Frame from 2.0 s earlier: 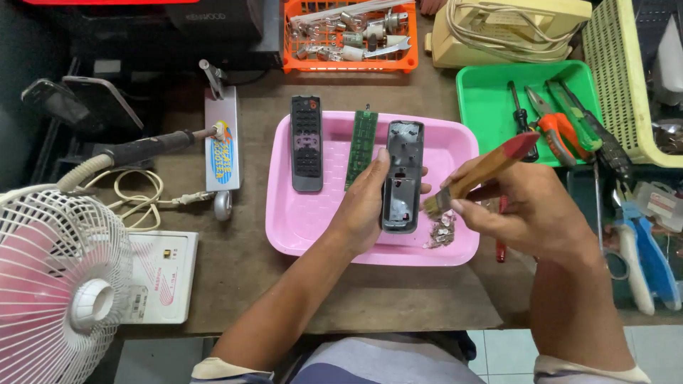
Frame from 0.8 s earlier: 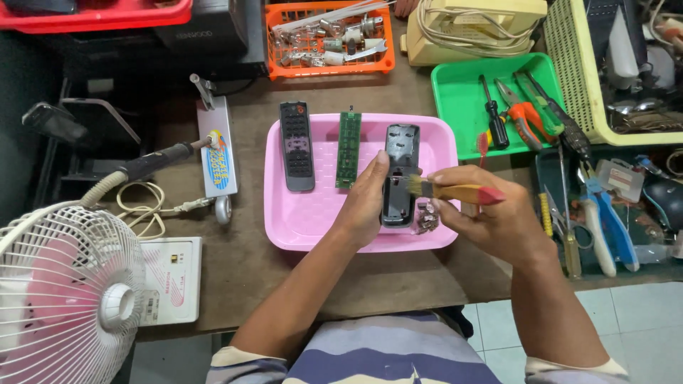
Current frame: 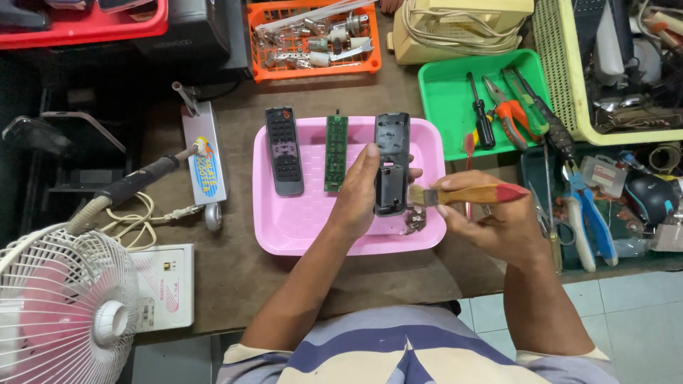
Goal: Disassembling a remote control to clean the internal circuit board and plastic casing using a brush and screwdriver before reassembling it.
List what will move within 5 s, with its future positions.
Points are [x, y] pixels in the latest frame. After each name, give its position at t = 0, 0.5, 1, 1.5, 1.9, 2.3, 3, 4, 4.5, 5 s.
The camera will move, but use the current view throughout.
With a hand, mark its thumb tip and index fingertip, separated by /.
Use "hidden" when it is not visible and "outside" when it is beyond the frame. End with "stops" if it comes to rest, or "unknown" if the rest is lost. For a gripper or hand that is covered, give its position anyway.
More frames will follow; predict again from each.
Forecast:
gray remote back casing: [391, 164] [399, 159] [396, 148] [413, 158] [402, 154] [398, 154] [394, 162] [401, 171] stops
wooden paintbrush with red tip: [467, 195] [472, 195] [503, 197] [467, 223] [465, 215] [462, 217] [466, 220] [491, 197] [444, 208] [428, 216]
left hand: [373, 148]/[399, 155] [377, 142]/[403, 140] [381, 133]/[413, 135] [402, 145]/[423, 140] [394, 142]/[410, 136] [385, 142]/[403, 140] [373, 146]/[405, 154] [381, 152]/[420, 163] [382, 156]/[417, 163] [379, 159]/[410, 162]
right hand: [440, 208]/[445, 192] [443, 203]/[446, 182] [465, 205]/[481, 191] [434, 214]/[452, 210] [433, 205]/[444, 202] [426, 208]/[438, 204] [436, 210]/[447, 210] [444, 184]/[461, 174] [408, 198]/[412, 191] [399, 196]/[404, 189]

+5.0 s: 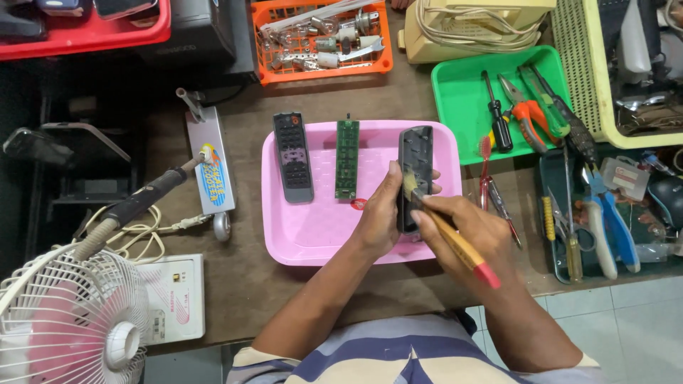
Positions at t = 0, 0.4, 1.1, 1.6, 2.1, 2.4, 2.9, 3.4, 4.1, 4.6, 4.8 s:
gray remote back casing: [415, 179] [410, 178] [417, 201] [417, 202] [411, 206] [412, 209] [410, 206] [417, 201] [417, 195] stops
wooden paintbrush with red tip: [449, 235] [474, 262] [531, 196] [479, 166] [500, 142] [467, 165] [489, 152] [501, 162] [490, 174] [496, 184] [492, 184]
left hand: [393, 169]/[425, 171] [385, 159]/[433, 176] [396, 174]/[428, 165] [401, 176]/[429, 163] [397, 172]/[423, 163] [398, 174]/[423, 159] [397, 172]/[416, 159] [402, 180]/[403, 149] [405, 180]/[405, 147] [404, 181]/[408, 148] [407, 185]/[411, 152]
right hand: [418, 212]/[423, 206] [436, 258]/[436, 246] [500, 185]/[511, 170] [454, 160]/[456, 156] [477, 133]/[485, 131] [444, 171]/[443, 158] [467, 151]/[466, 142] [473, 158]/[477, 155] [467, 174]/[470, 164] [468, 187]/[470, 179] [464, 178]/[470, 181]

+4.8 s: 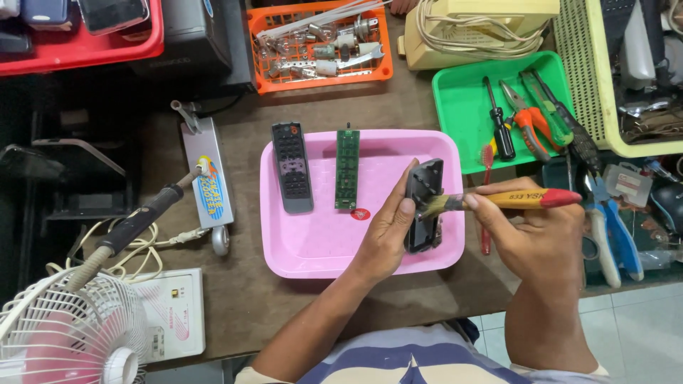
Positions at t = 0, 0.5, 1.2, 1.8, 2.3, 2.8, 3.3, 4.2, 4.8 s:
gray remote back casing: [424, 206] [421, 201] [425, 206] [428, 208] [423, 208] [413, 203] [411, 203] [403, 204] [417, 212]
wooden paintbrush with red tip: [498, 201] [536, 228] [508, 235] [493, 225] [498, 235] [503, 247] [514, 267] [469, 294] [499, 262]
left hand: [410, 202]/[414, 165] [408, 205]/[408, 163] [410, 205]/[414, 165] [413, 201]/[418, 165] [408, 198]/[416, 164] [396, 187]/[416, 168] [393, 187]/[411, 167] [387, 190]/[406, 167] [415, 203]/[410, 167]
right hand: [470, 194]/[475, 197] [507, 213]/[520, 208] [475, 222]/[490, 216] [465, 211]/[480, 208] [469, 229]/[476, 217] [473, 240]/[475, 231] [483, 252]/[489, 249] [456, 302]/[443, 280] [478, 261]/[463, 256]

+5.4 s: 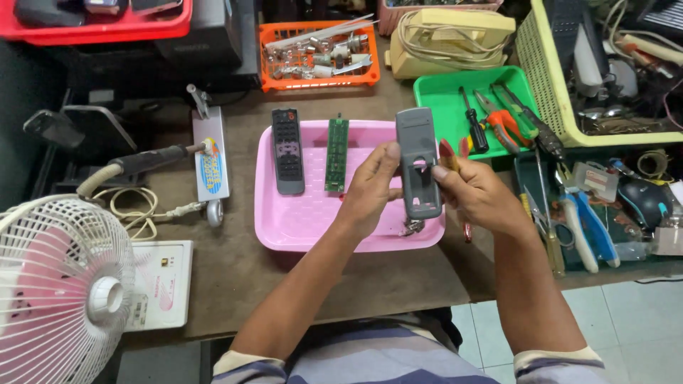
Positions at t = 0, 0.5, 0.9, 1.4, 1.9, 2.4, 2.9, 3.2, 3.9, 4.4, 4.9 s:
gray remote back casing: [418, 163] [392, 155] [381, 163] [392, 170] [392, 166] [399, 168] [401, 170] [402, 169] [398, 176] [400, 181] [404, 171]
wooden paintbrush with red tip: [452, 163] [451, 146] [471, 134] [483, 142] [469, 191] [460, 182] [441, 201] [449, 197] [475, 182] [442, 183] [439, 183]
left hand: [399, 142]/[416, 148] [367, 138]/[407, 150] [360, 147]/[399, 160] [371, 151]/[411, 165] [374, 152]/[409, 174] [380, 155]/[417, 174] [379, 156]/[420, 179] [379, 156]/[419, 177] [379, 158]/[414, 176] [383, 161]/[415, 179] [386, 154]/[416, 175]
right hand: [438, 170]/[443, 191] [435, 144]/[434, 154] [470, 122]/[460, 132] [465, 145]/[471, 135] [453, 194]/[452, 182] [437, 176]/[438, 171] [415, 198]/[413, 191] [423, 195]/[425, 188] [449, 182]/[468, 190] [421, 188]/[422, 175] [417, 192]/[420, 184]

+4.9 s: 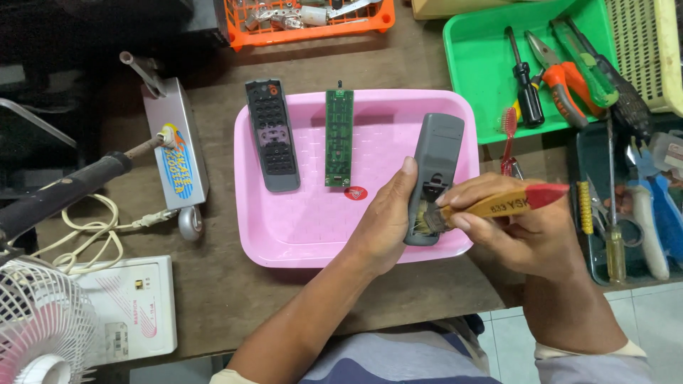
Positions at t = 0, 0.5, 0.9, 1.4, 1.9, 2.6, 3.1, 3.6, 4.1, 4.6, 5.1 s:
gray remote back casing: [433, 178] [452, 176] [446, 173] [442, 170] [451, 177] [441, 181] [424, 174] [439, 180] [446, 185] [431, 181] [459, 200]
wooden paintbrush with red tip: [489, 207] [506, 221] [528, 221] [562, 211] [511, 226] [594, 192] [580, 211] [516, 213] [512, 202] [586, 188] [513, 141]
left hand: [408, 158]/[449, 181] [429, 172]/[466, 176] [426, 177]/[448, 149] [419, 185]/[428, 142] [423, 200]/[437, 151] [408, 203]/[436, 156] [389, 171]/[452, 170] [403, 175]/[465, 178] [412, 177]/[469, 184] [398, 160]/[463, 183] [427, 174]/[482, 199]
right hand: [455, 218]/[459, 206] [469, 219]/[470, 208] [485, 211]/[494, 203] [534, 219]/[546, 209] [455, 238]/[463, 214] [624, 187]/[601, 171] [594, 213]/[589, 193] [478, 224]/[479, 211] [477, 212]/[479, 209] [559, 185]/[545, 194] [481, 148]/[483, 144]

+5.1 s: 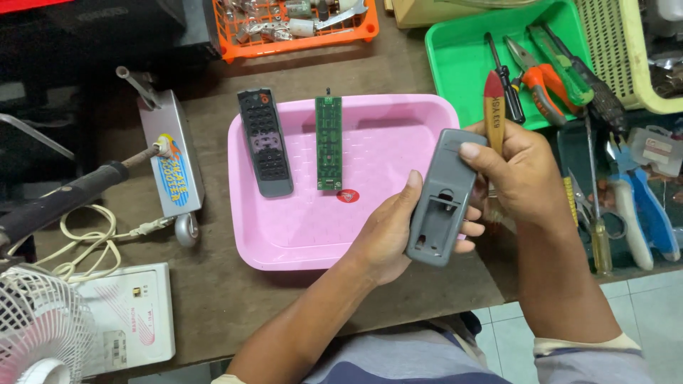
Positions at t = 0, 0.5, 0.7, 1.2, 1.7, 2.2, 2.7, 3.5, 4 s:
gray remote back casing: [446, 197] [465, 170] [464, 176] [449, 170] [429, 158] [425, 156] [421, 154] [427, 161] [413, 161]
wooden paintbrush with red tip: [494, 139] [523, 130] [513, 134] [506, 132] [614, 105] [546, 175] [521, 174] [505, 123] [552, 152]
left hand: [414, 172]/[468, 196] [434, 192]/[442, 172] [417, 179]/[437, 172] [418, 180]/[461, 198] [407, 168]/[433, 147] [406, 170]/[422, 139] [412, 171]/[424, 140] [398, 182]/[433, 147] [389, 170]/[433, 177]
right hand: [464, 147]/[466, 143] [496, 119]/[495, 119] [490, 120]/[486, 121] [506, 103]/[479, 112] [627, 89]/[584, 107] [511, 159]/[515, 146] [482, 171]/[488, 151] [459, 155]/[476, 133] [486, 173]/[487, 134]

